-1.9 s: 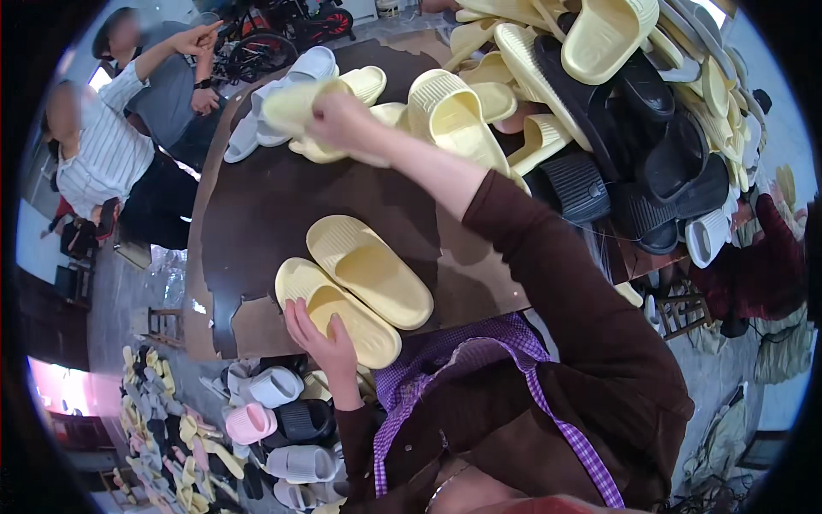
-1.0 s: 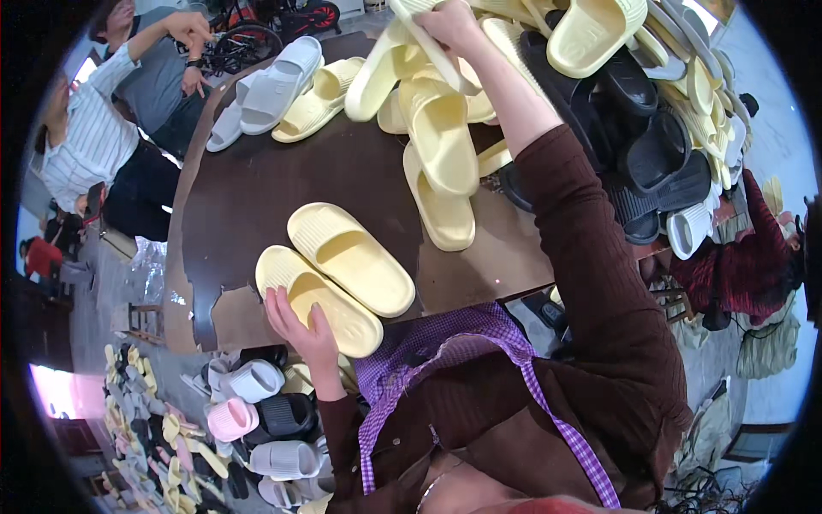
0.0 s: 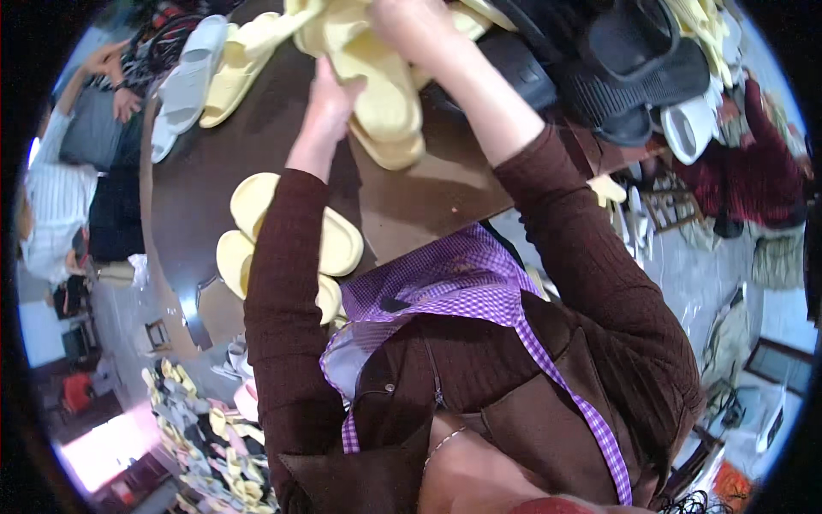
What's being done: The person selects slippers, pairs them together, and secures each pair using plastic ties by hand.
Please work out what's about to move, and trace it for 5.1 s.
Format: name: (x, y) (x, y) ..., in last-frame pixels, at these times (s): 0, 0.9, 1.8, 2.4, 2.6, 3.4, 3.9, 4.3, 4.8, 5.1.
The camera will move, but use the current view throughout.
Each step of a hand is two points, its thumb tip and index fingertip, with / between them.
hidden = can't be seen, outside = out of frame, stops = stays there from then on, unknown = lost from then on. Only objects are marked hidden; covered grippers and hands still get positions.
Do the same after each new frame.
pale yellow slipper: (370, 71) (352, 79) stops
pale yellow slipper: (385, 135) (364, 140) stops
thin clear plastic tie: hidden hidden (456, 164) (353, 199) (351, 197) (348, 196) (346, 195) (314, 192) (243, 219) (220, 244)
bundle of clear plastic ties: hidden (551, 156) (549, 143) (514, 131) (519, 133) (533, 127) (519, 133) (524, 132) stops
left hand: (370, 75)/(339, 48) (337, 62)/(302, 52) (468, 205)/(469, 200) (334, 218)/(337, 213) (339, 216)/(344, 213) (279, 247)/(284, 243) (333, 239)/(338, 235) (328, 248)/(335, 243) (274, 249)/(280, 243) (209, 301)/(219, 307)
right hand: outside (544, 200)/(552, 189) (557, 195)/(547, 175) (510, 167)/(498, 145) (458, 150)/(444, 127) (473, 101)/(477, 80) (463, 147)/(447, 126) (445, 125)/(437, 106) (436, 95)/(440, 87) (460, 85)/(464, 70)

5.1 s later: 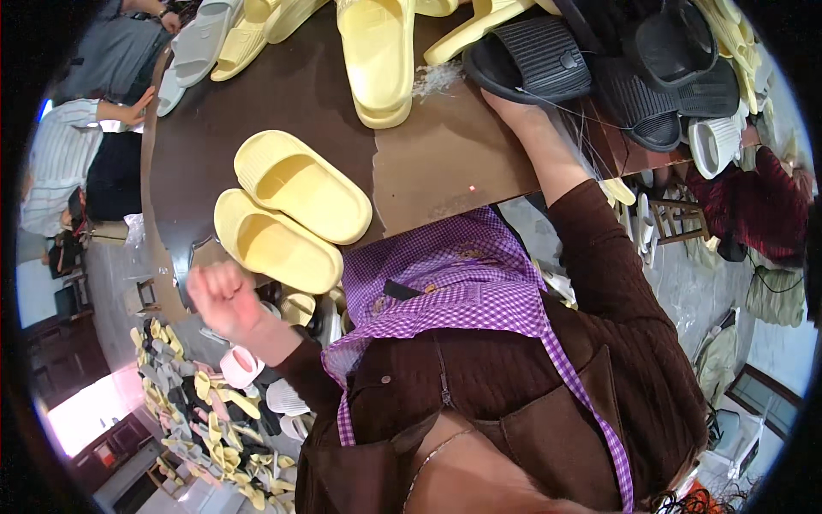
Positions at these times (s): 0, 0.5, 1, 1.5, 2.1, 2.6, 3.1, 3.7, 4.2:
thin clear plastic tie: (220, 200) (180, 244) (191, 231) (280, 247) (358, 236) (292, 153) (263, 143) (231, 133) (237, 133)
left hand: (202, 261)/(212, 267) (219, 276)/(226, 269) (237, 268)/(243, 260) (286, 262)/(295, 255) (360, 267)/(369, 268) (297, 188)/(304, 186) (297, 171)/(304, 169) (280, 217)/(282, 203) (312, 239)/(317, 228)
right hand: (489, 63)/(495, 49) (488, 96)/(485, 79) (431, 146)/(415, 129) (283, 245)/(278, 238) (325, 191)/(340, 180) (280, 128)/(289, 121) (255, 141)/(267, 124) (258, 125)/(268, 116) (261, 125)/(270, 120)

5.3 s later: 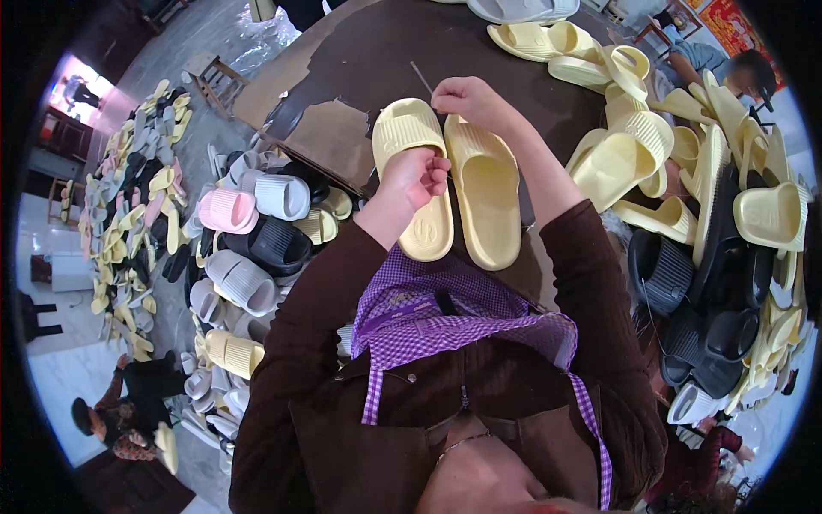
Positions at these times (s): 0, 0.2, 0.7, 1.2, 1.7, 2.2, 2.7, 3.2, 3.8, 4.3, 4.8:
pale yellow slipper: (411, 173) (412, 175) (430, 185) (430, 185) (430, 185) (430, 185) (430, 185) (446, 189) (451, 171) (477, 172) (440, 134)
pale yellow slipper: (485, 189) (485, 189) (485, 189) (485, 189) (485, 189) (485, 189) (485, 189) (496, 214) (504, 205) (530, 192) (503, 140)
thin clear plastic tie: (424, 81) (392, 97) (424, 73) (501, 81) (518, 115) (516, 118) (515, 121) (515, 125) (515, 131) hidden hidden
left hand: (432, 152)/(438, 152) (432, 151)/(439, 150) (438, 161)/(447, 165) (502, 103)/(503, 101) (509, 105)/(511, 108) (511, 112)/(512, 112) unknown
right hand: (438, 101)/(437, 104) (412, 108)/(412, 111) (432, 86)/(432, 89) (505, 94)/(501, 96) (531, 126)/(528, 123) (525, 130)/(524, 128) (524, 132)/(524, 129) (523, 135)/(526, 127) (533, 269)/(531, 254) (543, 252)/(537, 244) (510, 224)/(509, 213)

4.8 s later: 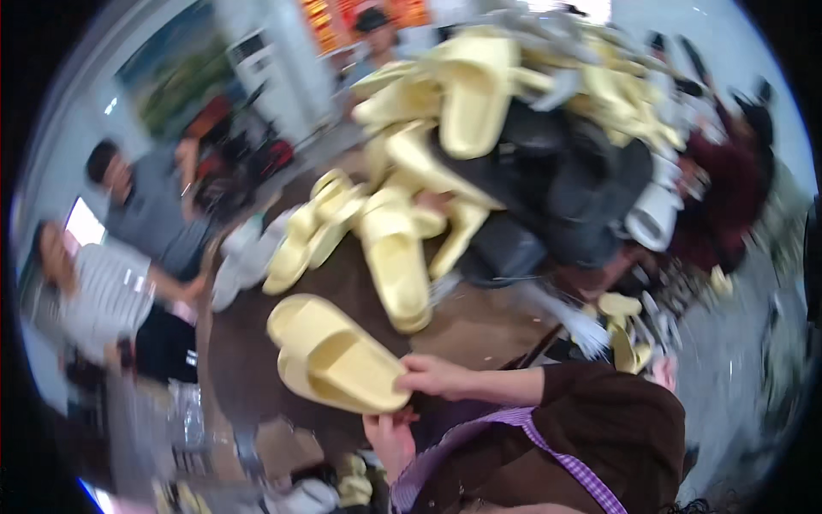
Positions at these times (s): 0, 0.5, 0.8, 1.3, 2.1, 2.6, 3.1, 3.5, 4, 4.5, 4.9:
pale yellow slipper: (327, 373) (363, 193) outside hidden hidden hidden hidden hidden hidden hidden hidden
pale yellow slipper: (340, 350) (401, 223) outside hidden hidden hidden hidden hidden hidden hidden hidden
left hand: (389, 401)/(383, 392) (393, 392)/(389, 385) (392, 392)/(390, 386) (389, 390)/(390, 385) (396, 411)/(396, 404) (398, 470)/(394, 464) (316, 404)/(292, 362) (234, 406)/(207, 335) (235, 440)/(221, 372) (307, 376)/(275, 343) (344, 404)/(332, 387)
right hand: (398, 383)/(395, 375) (461, 240)/(450, 228) outside (540, 186)/(526, 179) (463, 368)/(454, 372) (457, 375)/(449, 381) (457, 384)/(450, 390) (461, 388)/(455, 394) (421, 387)/(412, 389) (471, 327)/(462, 320) (597, 221)/(592, 190)

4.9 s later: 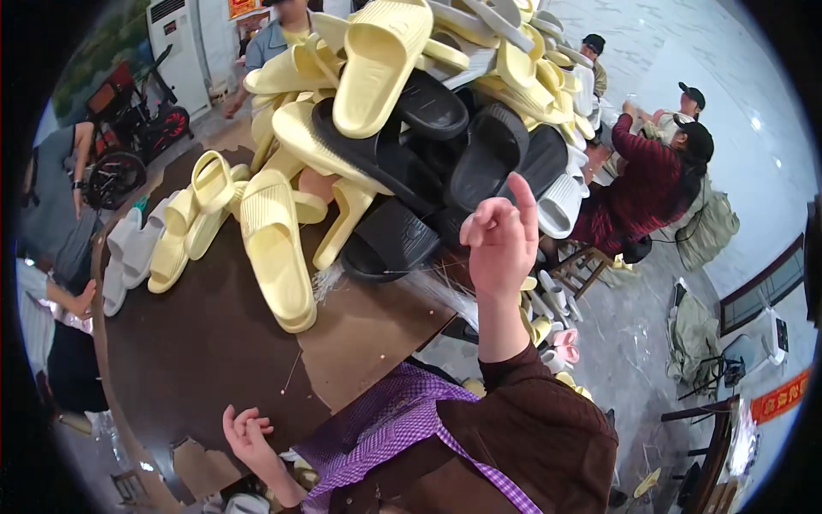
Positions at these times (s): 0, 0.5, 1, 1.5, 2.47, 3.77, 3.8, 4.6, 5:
light grey slipper: outside outside outside outside (269, 358) stops
light grey slipper: outside outside outside outside (288, 439) (228, 417) stops
bundle of clear plastic ties: (437, 290) (437, 290) (437, 290) (437, 290) (437, 290) (437, 290) (437, 290) (418, 274) (426, 283)
left hand: (247, 419)/(231, 402) (258, 505)/(253, 493) outside outside (286, 469)/(264, 452) (156, 400)/(144, 393) (168, 404)/(156, 397) (346, 392)/(340, 381) (401, 346)/(396, 328)
right hand: (498, 212)/(494, 178) (326, 327)/(311, 327) (298, 371)/(294, 378) (311, 386)/(298, 387) (287, 314)/(274, 317) (250, 352)/(243, 339) (272, 355)/(266, 344) (417, 290)/(420, 286) (413, 318)/(416, 315)

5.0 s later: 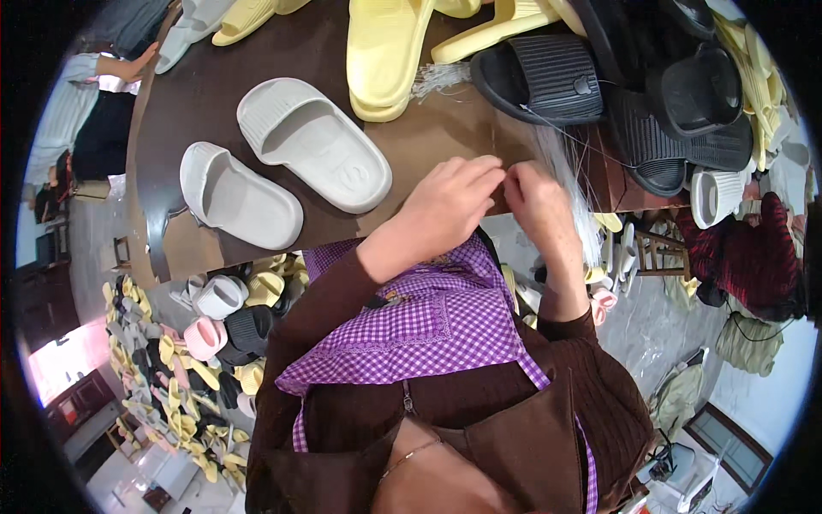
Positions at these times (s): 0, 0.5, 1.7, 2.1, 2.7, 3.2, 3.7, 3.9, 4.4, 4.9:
light grey slipper: (313, 144) (313, 144) (313, 144) (313, 144) (313, 144) (313, 144) (313, 144) (313, 144) (299, 127) (303, 134)
thin clear plastic tie: (503, 171) (478, 153) (340, 185) (327, 191) (302, 203) (294, 254) (343, 226) (320, 204) (271, 164) (261, 157)
bundle of clear plastic ties: (552, 152) (555, 152) (544, 132) (555, 139) (527, 167) (527, 167) (527, 167) (527, 167) hidden hidden
left hand: (485, 201)/(493, 178) (491, 222)/(496, 209) (276, 176)/(279, 175) (191, 218)/(199, 233) (291, 231)/(295, 228) (275, 282)/(266, 277) (328, 261)/(320, 258) (307, 238)/(300, 239) (259, 186)/(256, 189) (255, 167)/(251, 175)
right hand: (514, 179)/(519, 178) (534, 185)/(535, 172) (557, 159)/(557, 155) (560, 161)/(562, 154) (388, 187)/(366, 172) (335, 220)/(324, 214) (377, 197)/(379, 192) (353, 175)/(357, 170) (294, 137)/(292, 131) (299, 80)/(291, 76)

